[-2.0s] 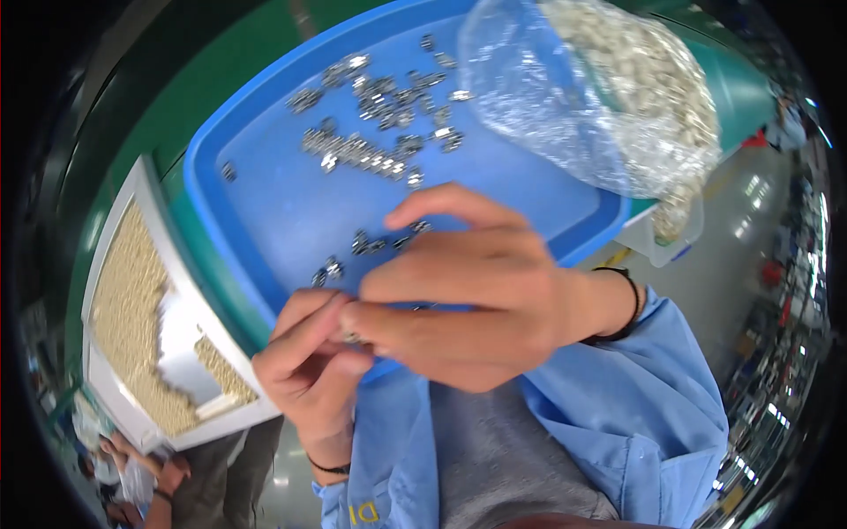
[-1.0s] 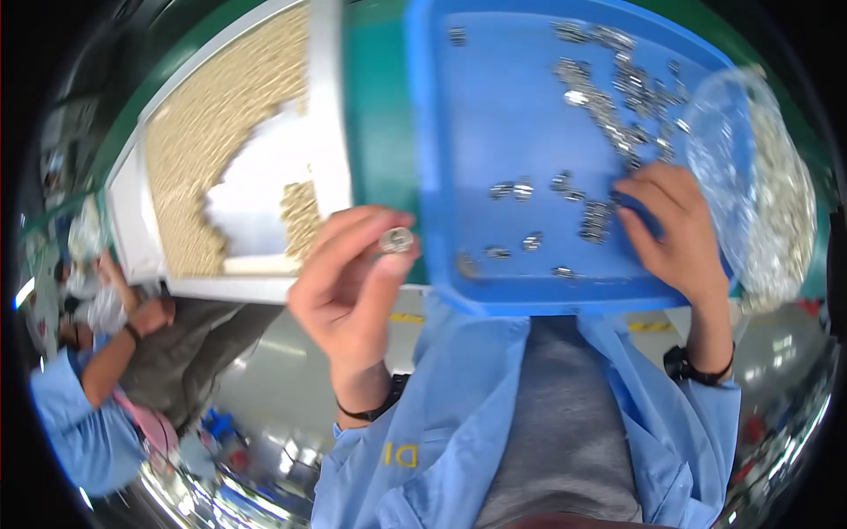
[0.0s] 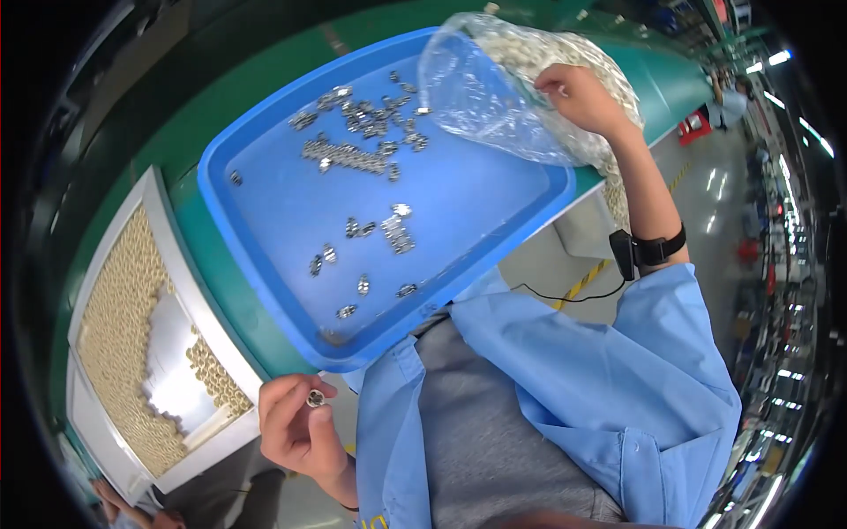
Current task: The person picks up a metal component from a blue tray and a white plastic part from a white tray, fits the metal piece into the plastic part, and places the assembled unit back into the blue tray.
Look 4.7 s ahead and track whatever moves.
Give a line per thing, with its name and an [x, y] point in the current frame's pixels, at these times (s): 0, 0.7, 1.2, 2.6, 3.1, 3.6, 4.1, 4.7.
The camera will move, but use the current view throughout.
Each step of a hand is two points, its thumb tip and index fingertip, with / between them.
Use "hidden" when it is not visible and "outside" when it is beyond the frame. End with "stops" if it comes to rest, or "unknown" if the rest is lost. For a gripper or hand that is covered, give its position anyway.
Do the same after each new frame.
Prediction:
cream plastic housing with metal insert: [315, 398] [524, 254] [487, 256] [436, 195] [389, 34] [368, 32] [388, 30] [388, 30]
cream cylindrical plastic cap: hidden [572, 129] [543, 228] [459, 187] [402, 24] [374, 26] [388, 21] [388, 21]
small metal clip: hidden hidden hidden hidden hidden hidden [436, 154] [433, 178]
left hand: [321, 404]/[300, 382] [529, 261]/[531, 231] [497, 265]/[502, 228] [440, 205]/[438, 174] [396, 46]/[386, 37] [369, 39]/[364, 36] [346, 15]/[326, 5] [184, 351]/[180, 333]
right hand: [547, 92]/[538, 87] [578, 137]/[570, 122] [558, 240]/[545, 221] [479, 189]/[463, 166] [474, 110]/[453, 68] [436, 162]/[430, 152] [446, 157]/[445, 149] [453, 171]/[438, 168]

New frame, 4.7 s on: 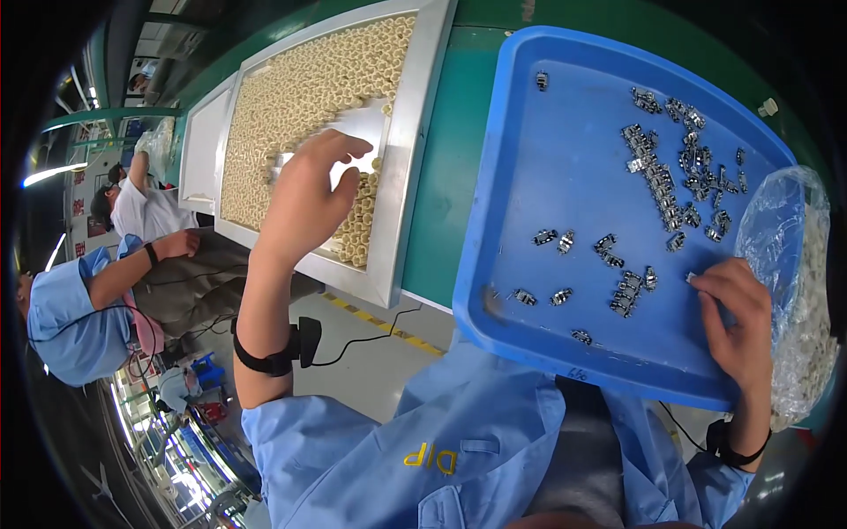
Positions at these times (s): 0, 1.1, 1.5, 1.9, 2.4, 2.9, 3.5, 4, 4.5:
cream slotted plastic housing: hidden [412, 286] [593, 356] [584, 366] [584, 366] [583, 352] [581, 334] [585, 344] [608, 356]
small metal clip: [692, 279] [693, 309] [669, 383] [641, 374] [638, 366] [617, 353] [592, 339] [604, 350] [635, 360]
cream cylindrical plastic cap: hidden hidden hidden hidden hidden hidden hidden [805, 261] [720, 347]
left hand: [352, 169]/[363, 151] [413, 280]/[415, 251] [617, 366]/[625, 323] [615, 364]/[637, 335] [612, 359]/[636, 335] [586, 352]/[595, 316] [591, 334]/[606, 308] [600, 351]/[619, 322] [627, 361]/[652, 329]
right hand: [707, 293]/[704, 280] [699, 323]/[705, 295] [671, 387]/[686, 360] [641, 381]/[662, 365] [642, 374]/[660, 363] [616, 378]/[642, 330] [794, 261]/[799, 237] [800, 269]/[803, 251] [765, 336]/[730, 316]

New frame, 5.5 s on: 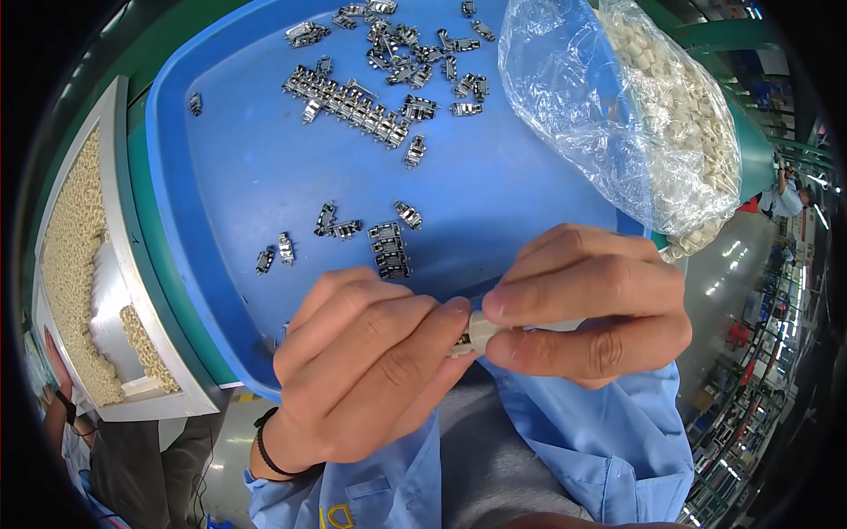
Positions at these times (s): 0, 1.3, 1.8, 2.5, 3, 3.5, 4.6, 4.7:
cream slotted plastic housing: [462, 343] hidden outside outside outside outside hidden hidden
cream cylindrical plastic cap: [484, 332] outside outside outside outside outside hidden hidden
cream slotted plastic housing: hidden hidden hidden hidden hidden [122, 310] [374, 331] [378, 329]
small metal clip: [466, 108] [466, 108] [461, 115] [488, 160] [470, 160] hidden [466, 329] [467, 334]
left hand: [463, 341]/[454, 305] outside outside unknown
right hand: [489, 356]/[505, 354] [493, 114]/[483, 90] [486, 126]/[490, 118] [518, 165]/[516, 157] [510, 159]/[495, 149] [505, 154]/[477, 144] [494, 353]/[513, 353] [495, 355]/[517, 352]

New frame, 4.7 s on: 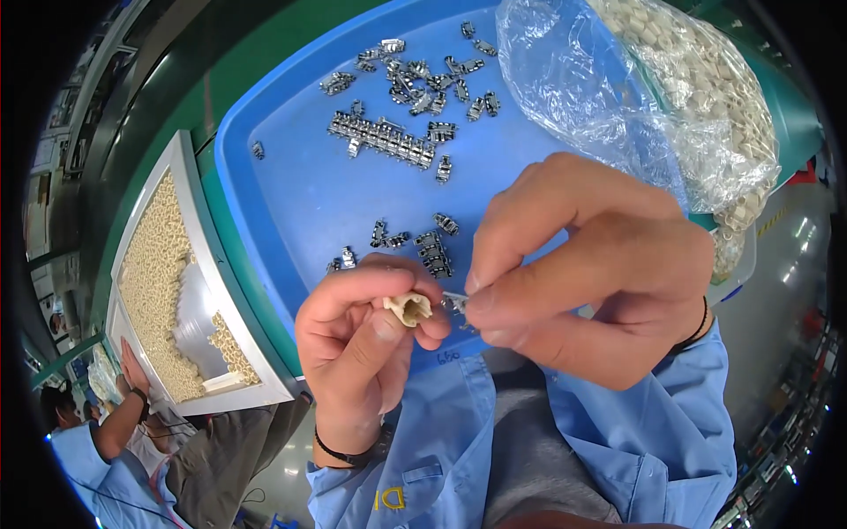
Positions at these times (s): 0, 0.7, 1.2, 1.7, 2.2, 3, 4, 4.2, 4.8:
cream slotted plastic housing: [408, 308] [434, 304] [442, 312] [393, 300] [419, 307] [436, 314] [461, 278] [466, 282] [507, 284]
small metal clip: [458, 304] [452, 303] [458, 321] [386, 300] [413, 307] [438, 315] [471, 276] hidden hidden
cream cylindrical plastic cap: hidden hidden hidden hidden hidden [635, 28] [533, 253] [533, 258] [533, 270]
left hand: [378, 318]/[402, 267] [403, 309]/[437, 258] [420, 319]/[450, 265] [348, 300]/[384, 266] [385, 306]/[413, 277] [412, 312]/[437, 289] [427, 288]/[443, 247] [444, 292]/[455, 258] [465, 297]/[479, 262]
right hand: [491, 326]/[487, 315] [488, 312]/[474, 297] [492, 314]/[470, 304] [616, 105]/[583, 71] [624, 42]/[610, 18] [639, 31]/[622, 21] [489, 306]/[504, 251] [467, 290]/[509, 256] [474, 309]/[541, 277]

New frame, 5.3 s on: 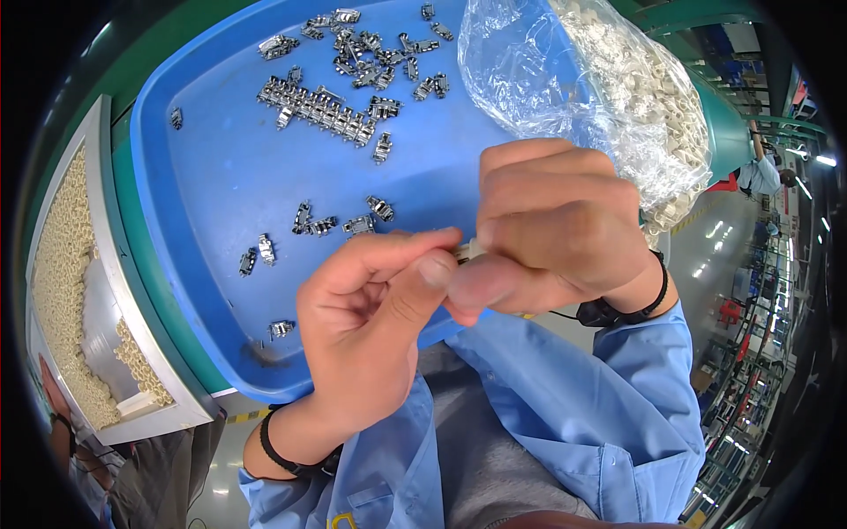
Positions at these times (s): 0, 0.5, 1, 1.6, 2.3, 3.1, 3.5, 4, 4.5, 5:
cream slotted plastic housing: [464, 253] [445, 258] [404, 168] outside outside stops
cream cylindrical plastic cap: [478, 247] [466, 250] [448, 158] outside outside stops
cream slotted plastic housing: hidden hidden hidden hidden hidden hidden [130, 322] [104, 340] [222, 273] [280, 222]
small metal clip: hidden hidden hidden [443, 89] [449, 115] [461, 153] [448, 147] [386, 150] [355, 209] [318, 192]
left hand: [426, 270]/[443, 224] [439, 284]/[439, 234] [394, 192]/[383, 148] outside outside [118, 341]/[111, 322] [127, 335]/[125, 314] [102, 348]/[99, 337] [228, 296]/[233, 248] [241, 232]/[256, 188]
right hand: [437, 308]/[505, 251] [435, 290]/[501, 234] [472, 185]/[489, 104] [454, 102]/[445, 86] [466, 126]/[465, 114] [474, 138]/[485, 135] [462, 137]/[470, 133] [417, 143]/[395, 131] [400, 209]/[374, 160] [396, 201]/[379, 155]

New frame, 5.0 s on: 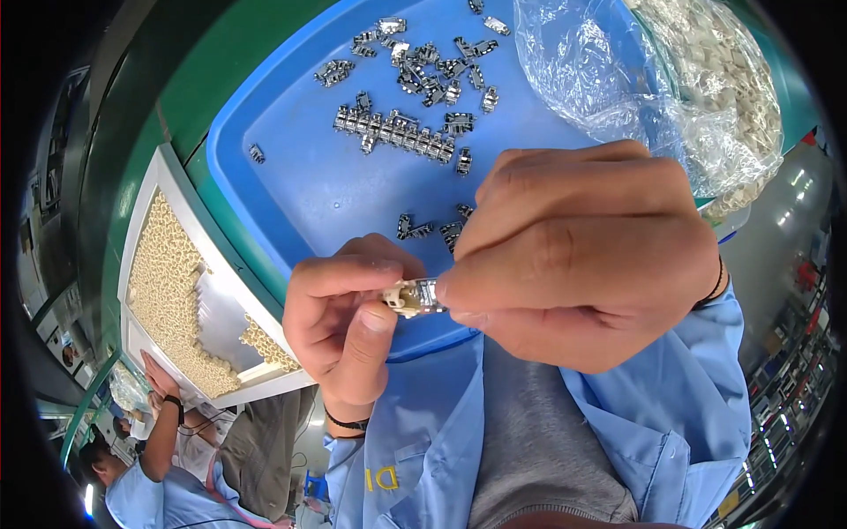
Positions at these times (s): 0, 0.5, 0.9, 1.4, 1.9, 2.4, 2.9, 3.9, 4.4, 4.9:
cream slotted plastic housing: [401, 298] [421, 311] [425, 310] [346, 275] [378, 277] [413, 267] [469, 278] [442, 247] [453, 178] outside
small metal clip: [426, 295] [438, 310] [437, 317] [346, 270] [381, 273] [418, 263] [496, 272] hidden hidden hidden
cream cylindrical plastic cap: hidden hidden hidden hidden outside [647, 37] [543, 244] [477, 238] [475, 178] outside
left hand: [380, 314]/[376, 270] [403, 330]/[400, 283] [407, 325]/[398, 278] [347, 303]/[325, 256] [374, 290]/[359, 253] [406, 280]/[391, 246] [466, 296]/[458, 253] [447, 257]/[437, 211] [449, 190]/[447, 156] [366, 4]/outside
right hand: [476, 278]/[461, 284] [484, 282]/[474, 297] [475, 294]/[459, 301] [523, 173]/[474, 141] [634, 12]/outside [655, 53]/[635, 25] [555, 277]/[522, 225] [482, 264]/[477, 199] [483, 214]/[476, 157] [521, 33]/[500, 16]

